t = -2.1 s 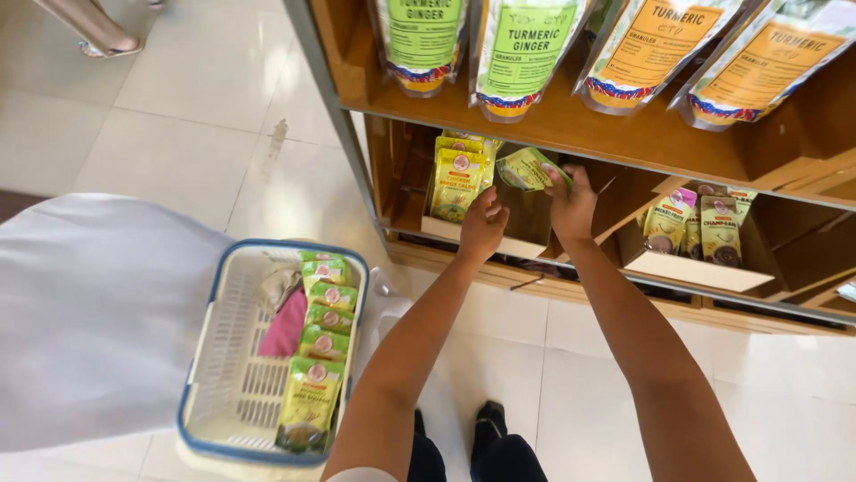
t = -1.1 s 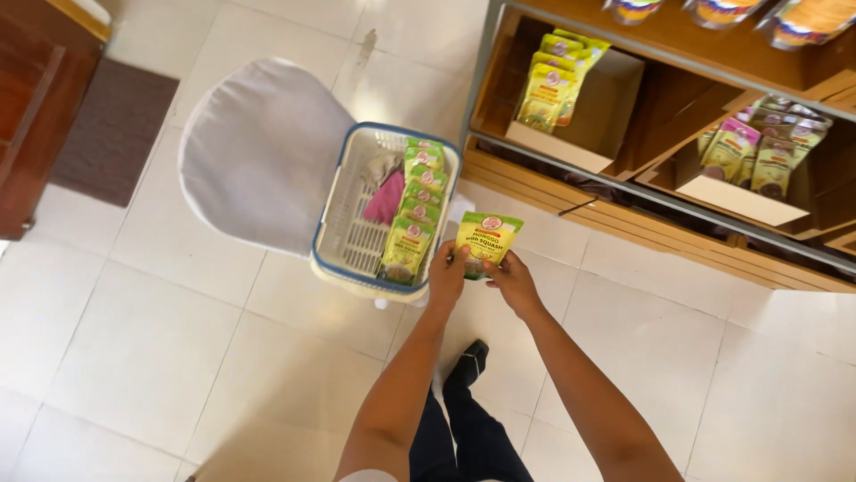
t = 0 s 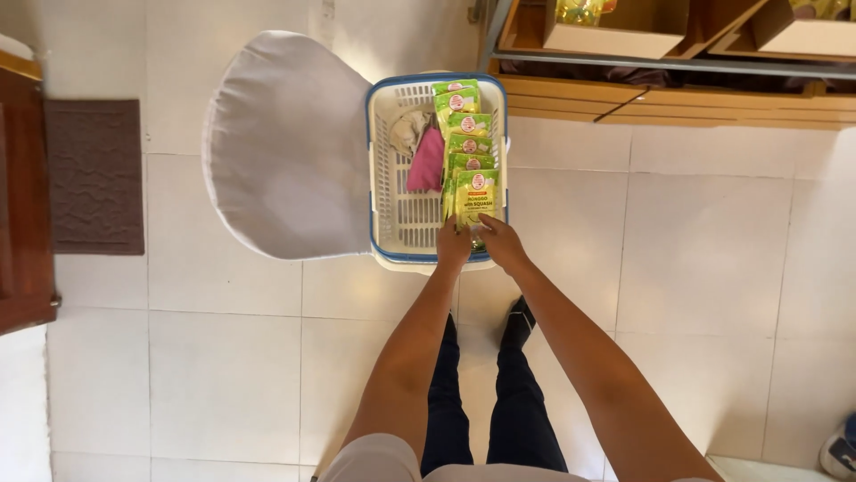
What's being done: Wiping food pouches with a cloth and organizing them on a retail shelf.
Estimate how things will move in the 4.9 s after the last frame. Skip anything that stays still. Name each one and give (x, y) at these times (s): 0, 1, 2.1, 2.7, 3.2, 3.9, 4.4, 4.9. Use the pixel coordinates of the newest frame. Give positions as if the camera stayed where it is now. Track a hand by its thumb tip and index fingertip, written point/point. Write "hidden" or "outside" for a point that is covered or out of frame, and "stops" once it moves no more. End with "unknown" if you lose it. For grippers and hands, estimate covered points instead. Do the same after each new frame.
pink cloth: (427, 162) (421, 175) (795, 276) outside outside outside outside outside
left hand: (468, 225)/(456, 216) (427, 186)/(422, 189) outside outside outside outside outside outside
right hand: (476, 228)/(479, 216) (511, 223)/(505, 211) outside outside outside outside outside outside

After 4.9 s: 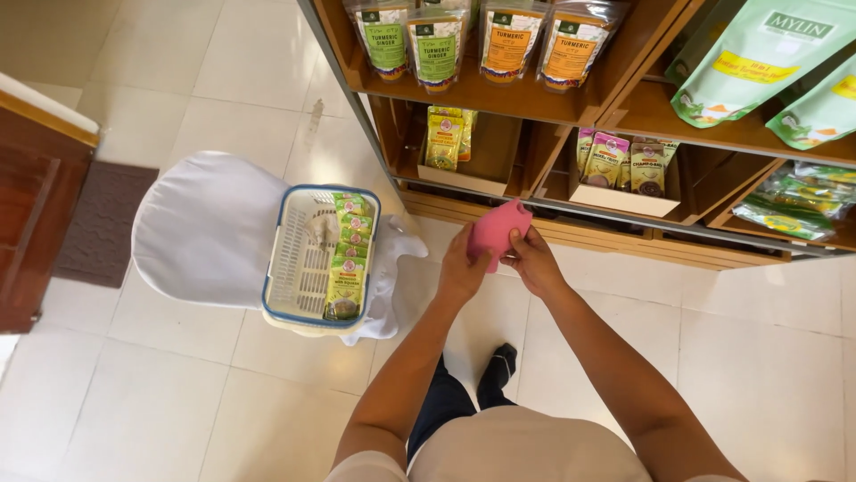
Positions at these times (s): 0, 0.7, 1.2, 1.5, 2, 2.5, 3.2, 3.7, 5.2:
pink cloth: (498, 232) (471, 141) (487, 137) (493, 147) (490, 131) (478, 152) (459, 161) (438, 169) (319, 330)
left hand: (490, 252)/(470, 225) (475, 180)/(474, 148) (481, 145)/(483, 126) (493, 137)/(495, 131) (490, 118)/(485, 114) (475, 144)/(480, 139) (453, 161)/(468, 159) (442, 190)/(451, 171) (371, 320)/(369, 303)
right hand: (513, 229)/(509, 229) (499, 163)/(496, 164) (514, 168)/(520, 153) (502, 165)/(508, 145) (500, 167)/(512, 148) (498, 170)/(509, 152) (486, 183)/(485, 170) (472, 205)/(475, 195) (374, 303)/(400, 294)

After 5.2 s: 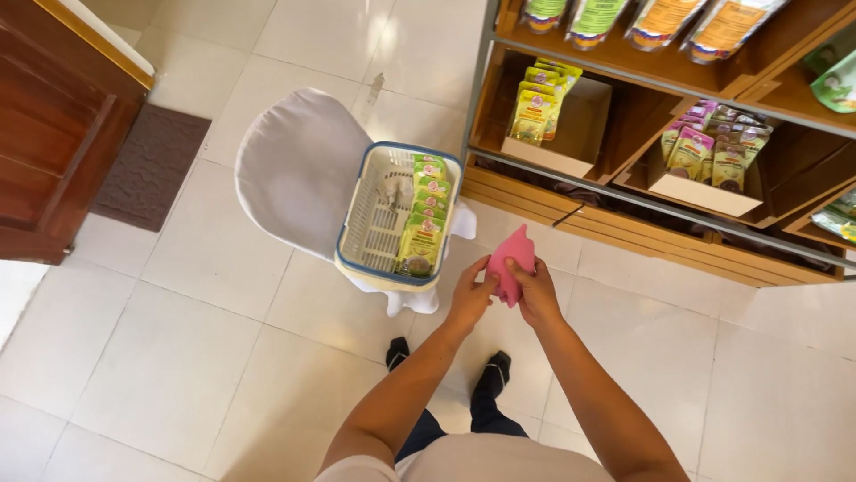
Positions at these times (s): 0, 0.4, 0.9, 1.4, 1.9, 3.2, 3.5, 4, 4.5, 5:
green and yellow Monggo with Squash pouch: (420, 246) (420, 246) (420, 246) (420, 246) (420, 246) (395, 241) (394, 240) (402, 234) (394, 218) (383, 244)
pink cloth: (512, 264) (418, 271) (389, 274) (362, 247) (373, 238) (367, 251) stops
off-white cloth: (393, 190) (393, 190) (393, 190) (393, 190) (393, 190) (393, 190) (393, 190) (381, 200) (350, 190) (340, 223)
left hand: (497, 279)/(489, 263) (415, 283)/(402, 261) (391, 297)/(376, 267) (366, 261)/(351, 246) (372, 251)/(360, 236) (382, 240)/(379, 243) (369, 219)/(370, 226) (378, 203)/(379, 186) (327, 193)/(336, 173) (297, 225)/(308, 202)
right hand: (507, 261)/(521, 257) (408, 264)/(428, 262) (387, 275)/(401, 269) (399, 275)/(401, 270) (411, 264)/(421, 263) (410, 251)/(428, 252) (394, 239)/(402, 239) (406, 230)/(407, 225) (392, 222)/(396, 213) (379, 254)/(383, 242)

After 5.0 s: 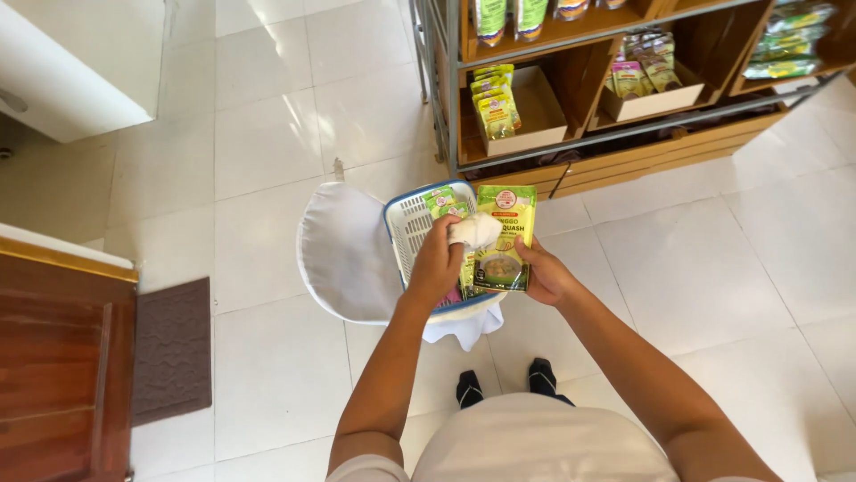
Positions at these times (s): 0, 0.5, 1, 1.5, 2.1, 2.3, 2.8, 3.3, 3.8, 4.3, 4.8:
green and yellow Monggo with Squash pouch: (504, 237) (522, 235) (583, 252) (588, 277) (479, 268) (441, 265) (395, 254) (383, 265) (375, 299) (331, 332) (306, 372)
off-white cloth: (475, 232) (529, 252) (603, 243) (582, 247) (468, 241) (441, 248) (391, 237) (386, 243) (360, 291) (291, 358) (254, 401)
left hand: (457, 244)/(460, 219) (541, 274)/(526, 237) (605, 262)/(607, 233) (586, 271)/(585, 246) (468, 268)/(469, 239) (441, 268)/(441, 243) (382, 263)/(386, 235) (384, 264)/(382, 239) (349, 312)/(362, 289) (286, 389)/(285, 365) (260, 435)/(253, 411)
right hand: (521, 237)/(511, 230) (547, 240)/(529, 231) (617, 249)/(587, 239) (619, 269)/(588, 263) (496, 276)/(479, 260) (459, 274)/(442, 253) (415, 262)/(396, 243) (407, 264)/(386, 258) (396, 296)/(372, 292) (346, 326)/(327, 324) (320, 365)/(301, 365)

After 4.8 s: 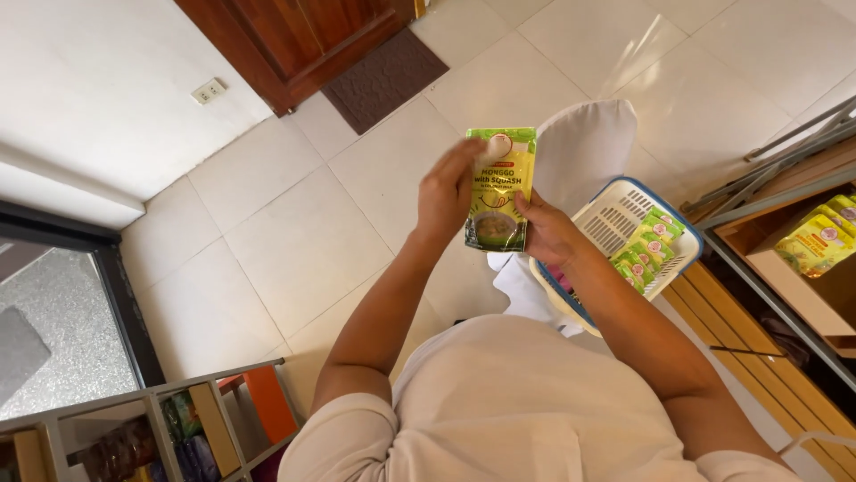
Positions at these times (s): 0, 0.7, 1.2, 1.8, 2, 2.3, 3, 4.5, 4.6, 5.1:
green and yellow Monggo with Squash pouch: (499, 189) (512, 167) (538, 152) (552, 140) (540, 153) (534, 160) (535, 185) (625, 205) (649, 217) (787, 307)
off-white cloth: (492, 150) (532, 186) (535, 169) (493, 185) (528, 172) (564, 202) (514, 136) (561, 230) (576, 236) (691, 316)
left hand: (470, 168)/(489, 152) (532, 203)/(554, 189) (523, 187)/(545, 174) (478, 188)/(473, 167) (519, 198)/(519, 167) (536, 223)/(562, 208) (485, 149)/(506, 126) (553, 246)/(556, 227) (567, 253)/(570, 231) (681, 324)/(688, 299)
right hand: (518, 195)/(506, 181) (572, 154)/(517, 159) (563, 154)/(539, 149) (574, 135)/(552, 142) (562, 136)/(534, 149) (573, 135)/(505, 153) (566, 153)/(507, 163) (632, 197)/(659, 178) (655, 212)/(693, 194) (790, 317)/(818, 305)

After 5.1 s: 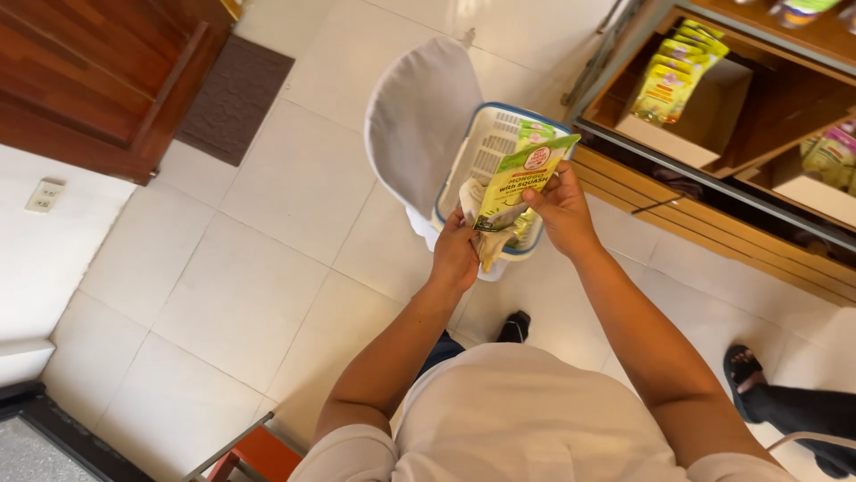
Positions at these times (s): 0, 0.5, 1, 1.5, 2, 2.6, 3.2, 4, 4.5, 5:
green and yellow Monggo with Squash pouch: (519, 183) (652, 199) (710, 144) (755, 71) outside outside outside (736, 33) (736, 33) hidden
off-white cloth: (479, 222) (577, 209) (667, 142) (712, 75) (733, 7) (713, 32) (707, 54) (706, 89) (515, 150) (470, 204)
left hand: (473, 234)/(471, 208) (558, 214)/(569, 193) (670, 149)/(674, 139) (716, 74)/(717, 72) (728, 15)/outside (718, 25)/(719, 24) (710, 45)/(717, 38) (698, 82)/(709, 77) (505, 157)/(512, 144) (461, 209)/(466, 195)
right hand: (523, 192)/(541, 168) (656, 202)/(667, 189) (720, 151)/(726, 149) (771, 76)/(778, 77) (784, 6)/(778, 7) (761, 9)/(757, 3) (748, 13)/outside (735, 73)/(750, 59) (548, 143)/(543, 132) (507, 190)/(512, 178)

